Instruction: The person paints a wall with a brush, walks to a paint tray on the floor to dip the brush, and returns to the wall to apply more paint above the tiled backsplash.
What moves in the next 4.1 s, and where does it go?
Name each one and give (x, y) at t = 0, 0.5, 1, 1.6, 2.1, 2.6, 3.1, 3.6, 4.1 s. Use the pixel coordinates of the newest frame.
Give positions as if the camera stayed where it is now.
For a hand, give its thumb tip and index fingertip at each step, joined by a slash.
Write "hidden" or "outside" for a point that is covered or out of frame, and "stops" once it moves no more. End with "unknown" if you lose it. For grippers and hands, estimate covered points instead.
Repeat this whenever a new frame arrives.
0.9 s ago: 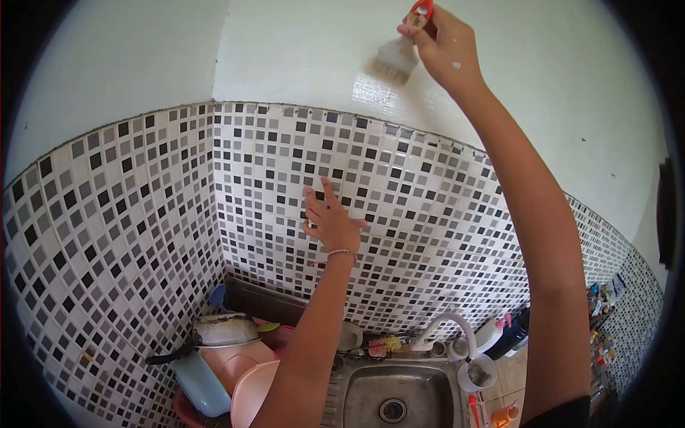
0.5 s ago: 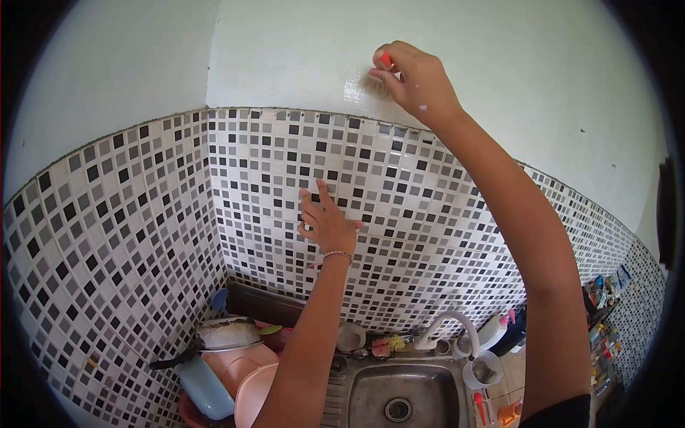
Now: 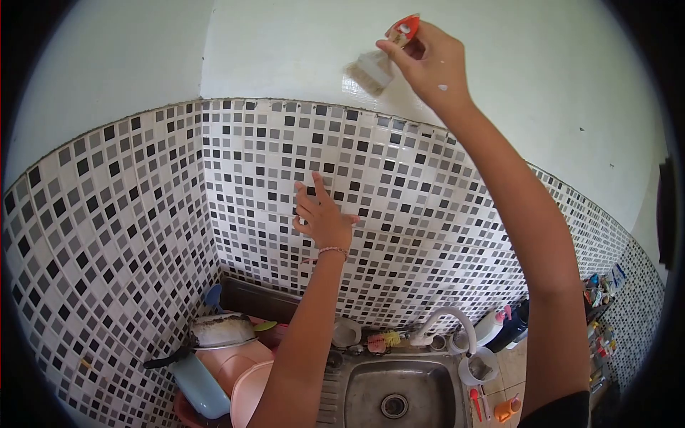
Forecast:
paintbrush with red-tipped handle: (384, 56) (417, 32) (391, 75) (510, 102) (431, 81) (362, 37) (333, 63) (329, 10) (282, 70)
right hand: (389, 44)/(399, 37) (414, 26)/(416, 20) (420, 84)/(399, 74) (522, 105)/(521, 106) (436, 80)/(436, 86) (359, 34)/(368, 23) (328, 56)/(341, 46) (337, 16)/(346, 11) (291, 72)/(300, 64)

